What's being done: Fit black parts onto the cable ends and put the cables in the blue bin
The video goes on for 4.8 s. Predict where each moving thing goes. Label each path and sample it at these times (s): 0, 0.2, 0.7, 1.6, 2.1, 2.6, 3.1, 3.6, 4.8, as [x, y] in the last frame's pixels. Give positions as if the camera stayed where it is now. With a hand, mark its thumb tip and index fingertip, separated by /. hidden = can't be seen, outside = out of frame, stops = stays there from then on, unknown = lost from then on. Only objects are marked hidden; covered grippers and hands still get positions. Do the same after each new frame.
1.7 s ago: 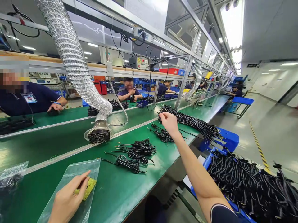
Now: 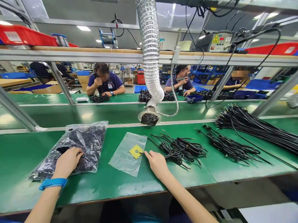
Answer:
coiled black cable: [175, 156] [175, 156] [176, 155] [174, 155] [174, 154] [174, 154] [172, 158] [172, 159] [170, 160]
small black plastic part: hidden [75, 153] [117, 142] [137, 140] [137, 140] [138, 140] [141, 146] [141, 149] [142, 145]
left hand: [83, 151]/[81, 153] [76, 150]/[75, 150] [120, 139]/[119, 136] [139, 140]/[139, 137] [138, 141]/[139, 138] [139, 142]/[140, 139] [142, 148]/[141, 146] [145, 150]/[145, 150] [143, 147]/[140, 138]
right hand: [150, 156]/[145, 152] [149, 157]/[146, 154] [146, 146]/[145, 147] [146, 144]/[143, 144] [146, 143]/[143, 142] [147, 143]/[144, 141] [144, 146]/[144, 150] [143, 147]/[146, 155] [145, 145]/[144, 149]

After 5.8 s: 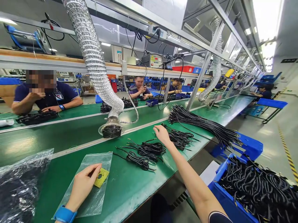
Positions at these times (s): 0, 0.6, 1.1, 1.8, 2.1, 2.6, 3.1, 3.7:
coiled black cable: hidden [149, 151] [153, 151] [155, 151] [154, 151] [140, 160] [138, 162] [140, 168]
left hand: [102, 167]/[102, 166] [100, 167]/[102, 166] [101, 168]/[103, 167] [102, 170]/[104, 169] [103, 171]/[105, 169] [109, 172]/[112, 166] [107, 172]/[107, 172] [94, 165]/[95, 170]
right hand: [154, 130]/[154, 128] [141, 142]/[144, 143] [143, 145]/[145, 145] [146, 128]/[144, 129] [143, 129]/[140, 125] [119, 181]/[108, 170] [121, 174]/[120, 173] [109, 172]/[106, 173]

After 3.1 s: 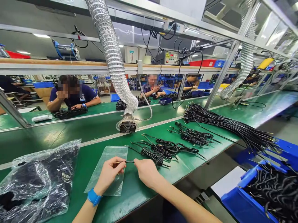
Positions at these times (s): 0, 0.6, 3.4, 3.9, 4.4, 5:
coiled black cable: [152, 156] [154, 162] [156, 164] [156, 163] [157, 164] [158, 165]
small black plastic part: hidden hidden hidden hidden [97, 164] [124, 152]
left hand: [126, 161]/[125, 162] [114, 154]/[115, 158] unknown
right hand: [137, 165]/[136, 165] [126, 162]/[123, 163] [129, 164]/[126, 166] [129, 164]/[126, 165] [133, 158]/[130, 159] [132, 157]/[130, 156]

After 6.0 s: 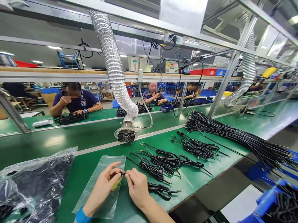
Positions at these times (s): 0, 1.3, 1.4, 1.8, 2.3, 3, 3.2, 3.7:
coiled black cable: [160, 190] [160, 191] [160, 191] [160, 192] [159, 187] [159, 187] [160, 187] [143, 195]
left hand: [121, 171]/[120, 162] [123, 178]/[125, 174] [124, 178]/[126, 175] [124, 175]/[125, 172] [123, 177]/[122, 166] [124, 175]/[121, 164] [123, 175]/[119, 163] [119, 171]/[114, 162]
right hand: [127, 174]/[125, 177] [127, 176]/[127, 184] [127, 176]/[127, 185] [128, 172]/[126, 179] [128, 175]/[127, 182] [128, 172]/[125, 181] [128, 173]/[127, 180] [129, 212]/[139, 191]

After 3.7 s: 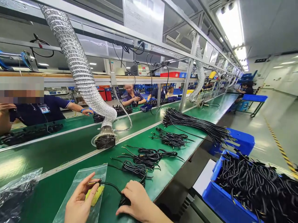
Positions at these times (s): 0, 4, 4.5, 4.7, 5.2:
coiled black cable: [127, 198] [167, 150] [169, 141] [173, 142] hidden
right hand: [113, 222]/[123, 196] [165, 151]/[165, 147] [169, 135]/[172, 131] [157, 137]/[157, 134] [139, 145]/[138, 146]

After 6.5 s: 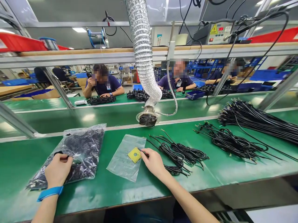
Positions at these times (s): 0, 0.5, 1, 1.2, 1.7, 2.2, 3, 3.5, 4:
small black plastic part: [65, 159] [86, 140] [130, 141] [135, 143] [138, 145] [137, 145] [138, 146] [139, 150] [142, 154]
left hand: [72, 156]/[67, 157] [91, 141]/[86, 135] [133, 141]/[132, 138] [136, 143]/[137, 139] [139, 145]/[139, 140] [139, 146]/[138, 142] [137, 147]/[138, 146] [141, 152]/[140, 149] [143, 155]/[144, 155]
right hand: [143, 153]/[140, 152] [146, 156]/[144, 157] [146, 151]/[144, 152] [147, 149]/[144, 149] [146, 150]/[144, 150] [146, 151]/[144, 153] [145, 152]/[144, 155] [145, 152]/[143, 151] [144, 154]/[144, 159]

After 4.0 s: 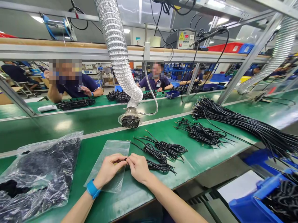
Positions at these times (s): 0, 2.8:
coiled black cable: [159, 167] [198, 143]
right hand: [128, 159]/[129, 164] [166, 126]/[164, 127]

